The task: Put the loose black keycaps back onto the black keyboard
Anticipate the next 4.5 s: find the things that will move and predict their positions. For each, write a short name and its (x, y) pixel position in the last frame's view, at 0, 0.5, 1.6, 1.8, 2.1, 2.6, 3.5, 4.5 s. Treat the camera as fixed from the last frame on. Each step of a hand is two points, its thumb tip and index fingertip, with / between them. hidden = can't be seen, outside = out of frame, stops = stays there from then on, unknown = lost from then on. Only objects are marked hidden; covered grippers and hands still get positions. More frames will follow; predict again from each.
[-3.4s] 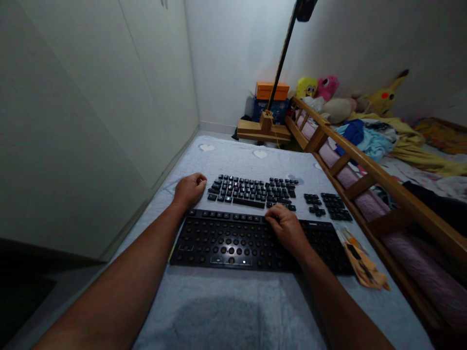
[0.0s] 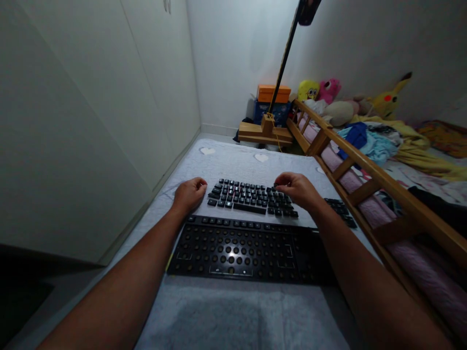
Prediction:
black keycap: (274, 188) (275, 225) stops
right hand: (276, 189)/(274, 187) (277, 227)/(273, 227) (275, 224)/(275, 228) (275, 224)/(275, 228) (275, 224)/(275, 228) (276, 224)/(276, 225) (285, 183)/(281, 184) (276, 182)/(276, 183)

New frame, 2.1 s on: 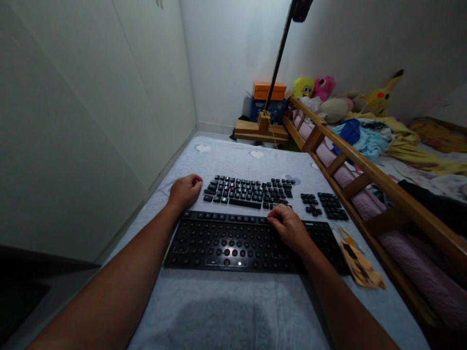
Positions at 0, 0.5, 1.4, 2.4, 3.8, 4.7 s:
black keycap: (274, 180) (274, 180) (274, 180) (273, 179) (277, 220) (277, 221)
right hand: (270, 218)/(270, 222) (271, 218)/(271, 218) (280, 178)/(277, 180) (272, 178)/(271, 179) (277, 221)/(274, 222) (278, 220)/(275, 221)

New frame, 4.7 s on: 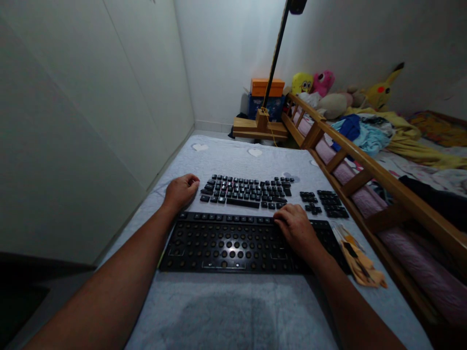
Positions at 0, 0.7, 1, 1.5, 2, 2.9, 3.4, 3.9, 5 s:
right hand: (276, 219)/(273, 220) (276, 219)/(273, 221) (276, 220)/(272, 221) (276, 218)/(273, 222) (275, 218)/(274, 222) (276, 219)/(274, 223) (279, 213)/(277, 215) (283, 177)/(280, 179) (276, 173)/(275, 175)

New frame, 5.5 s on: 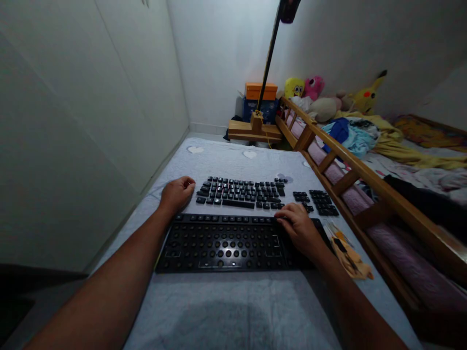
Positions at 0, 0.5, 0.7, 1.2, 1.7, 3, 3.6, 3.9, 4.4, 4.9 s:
right hand: (279, 218)/(274, 219) (276, 220)/(272, 220) (276, 220)/(271, 221) (277, 217)/(275, 221) (277, 217)/(274, 221) (275, 218)/(274, 221) (279, 209)/(277, 210) (284, 185)/(282, 187) (277, 180)/(275, 178) (277, 175)/(274, 177)

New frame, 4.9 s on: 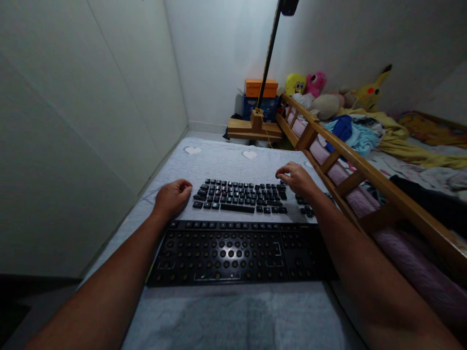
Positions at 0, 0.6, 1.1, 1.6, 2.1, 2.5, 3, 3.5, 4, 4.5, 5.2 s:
black keycap: (278, 176) (286, 224) stops
black keycap: (283, 183) (283, 183) (283, 183) (283, 183) (283, 183) (283, 183) (283, 183) (282, 181) (283, 178) (292, 219) (292, 225)
right hand: (278, 177)/(276, 179) (288, 222)/(282, 223) (285, 225)/(280, 226) (284, 226)/(278, 227) (286, 227)/(280, 221) (286, 227)/(281, 230) (292, 186)/(289, 186) (284, 180)/(282, 180) (284, 178)/(281, 178) (295, 219)/(290, 218) (292, 226)/(288, 225)

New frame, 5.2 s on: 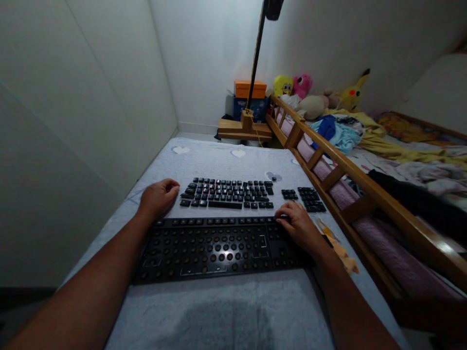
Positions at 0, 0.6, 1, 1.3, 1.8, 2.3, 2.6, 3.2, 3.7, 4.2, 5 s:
black keycap: (274, 179) (274, 179) (274, 179) (274, 179) (274, 179) (274, 179) (274, 179) (276, 174) (285, 213) (283, 217) (283, 219)
right hand: (279, 219)/(275, 218) (276, 219)/(272, 221) (277, 219)/(272, 222) (276, 219)/(272, 223) (281, 214)/(277, 217) (284, 192)/(280, 191) (279, 179)/(275, 178) (276, 175)/(275, 175) (288, 213)/(284, 211) (285, 219)/(280, 219) (282, 216)/(280, 220)

